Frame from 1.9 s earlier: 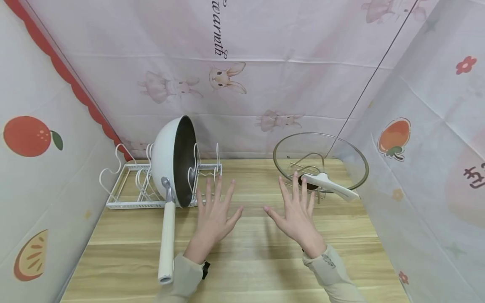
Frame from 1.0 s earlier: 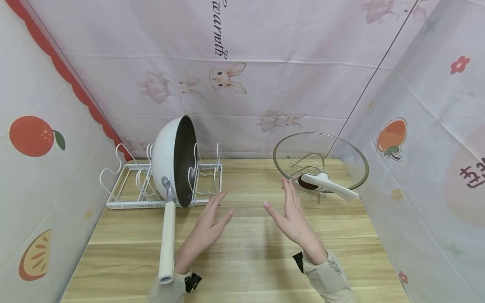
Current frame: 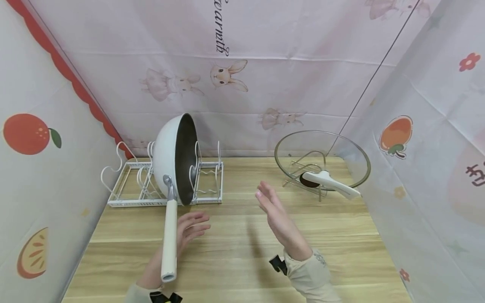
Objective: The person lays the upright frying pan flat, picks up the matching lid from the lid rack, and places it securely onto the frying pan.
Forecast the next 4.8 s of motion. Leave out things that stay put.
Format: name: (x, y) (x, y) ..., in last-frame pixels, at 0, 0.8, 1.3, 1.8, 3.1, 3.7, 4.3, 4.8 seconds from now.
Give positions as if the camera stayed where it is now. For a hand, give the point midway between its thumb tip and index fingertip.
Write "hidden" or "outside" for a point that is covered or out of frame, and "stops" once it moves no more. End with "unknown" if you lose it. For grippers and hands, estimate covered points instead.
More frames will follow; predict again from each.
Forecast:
left hand: (198, 215) (174, 206) (172, 201) (172, 200) (178, 198) (178, 202) (179, 204) (179, 208)
right hand: (256, 187) (226, 199) (201, 208) (181, 221) (151, 242) (151, 244) stops

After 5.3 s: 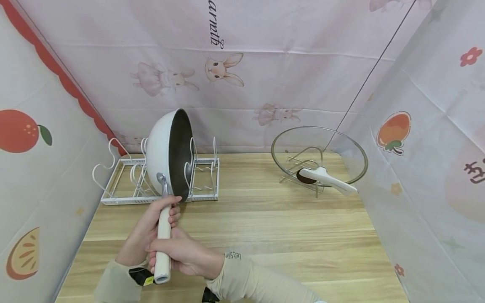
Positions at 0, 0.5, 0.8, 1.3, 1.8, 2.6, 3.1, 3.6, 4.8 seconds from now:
white frying pan with dark interior: (169, 157) (170, 157) (170, 157) (170, 157) (170, 155) (167, 151) (165, 146) (164, 139) (160, 126)
right hand: (145, 246) (148, 250) (148, 250) (148, 251) (147, 251) (145, 251) (143, 253) (143, 255) (138, 260)

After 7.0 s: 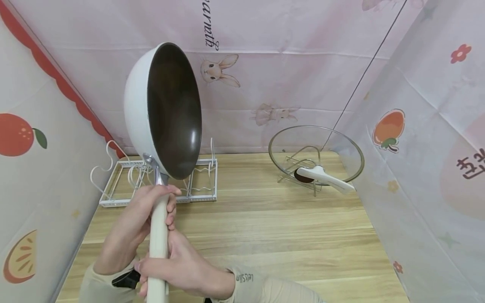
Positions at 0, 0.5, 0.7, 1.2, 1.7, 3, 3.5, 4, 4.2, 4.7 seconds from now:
white frying pan with dark interior: (164, 114) (167, 114) (168, 117) (171, 118) (172, 117) (170, 118) (170, 120) (169, 122) (170, 123) (171, 126)
right hand: (137, 267) (137, 263) (138, 255) (139, 255) (138, 255) (142, 256) (142, 250) (146, 239) stops

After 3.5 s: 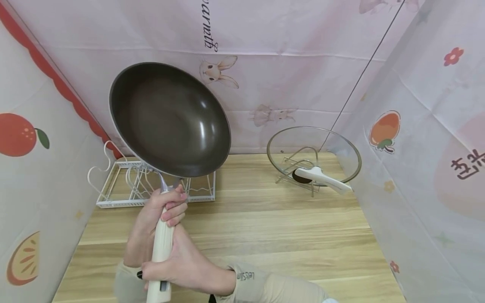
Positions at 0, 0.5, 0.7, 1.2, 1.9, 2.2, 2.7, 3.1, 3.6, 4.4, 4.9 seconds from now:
white frying pan with dark interior: (170, 121) (169, 123) (169, 124) (170, 127) (170, 129) (172, 131) (174, 134) (175, 133) (177, 133) (178, 133) (181, 132)
right hand: (142, 251) (146, 240) (146, 239) (147, 237) (145, 235) (143, 241) (147, 248) (165, 240) (194, 172) (228, 100) (234, 115)

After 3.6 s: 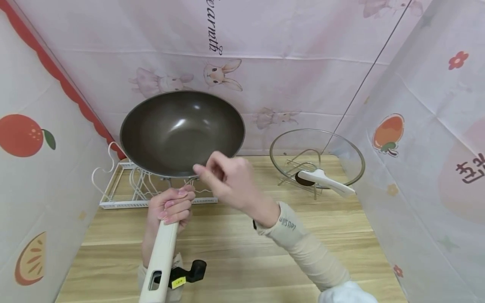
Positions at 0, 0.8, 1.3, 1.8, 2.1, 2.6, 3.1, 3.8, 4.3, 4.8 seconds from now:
white frying pan with dark interior: (183, 136) (184, 135) (186, 134) (192, 134) (194, 134) (197, 132) (202, 130) (217, 135) (227, 143) (239, 149)
left hand: (179, 192) (179, 192) (179, 192) (182, 194) (184, 194) (186, 194) (186, 194) (189, 200) (191, 209) (194, 212)
right hand: (199, 174) (233, 103) (238, 117) (245, 121) (249, 122) (252, 124) (257, 123) (272, 134) (282, 145) (294, 157)

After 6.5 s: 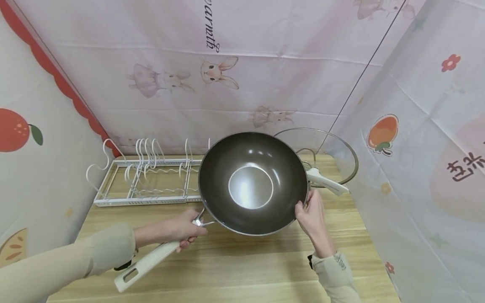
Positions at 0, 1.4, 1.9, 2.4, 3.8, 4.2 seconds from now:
white frying pan with dark interior: (253, 184) (254, 203) (253, 205) stops
right hand: (299, 202) (293, 223) (290, 227) stops

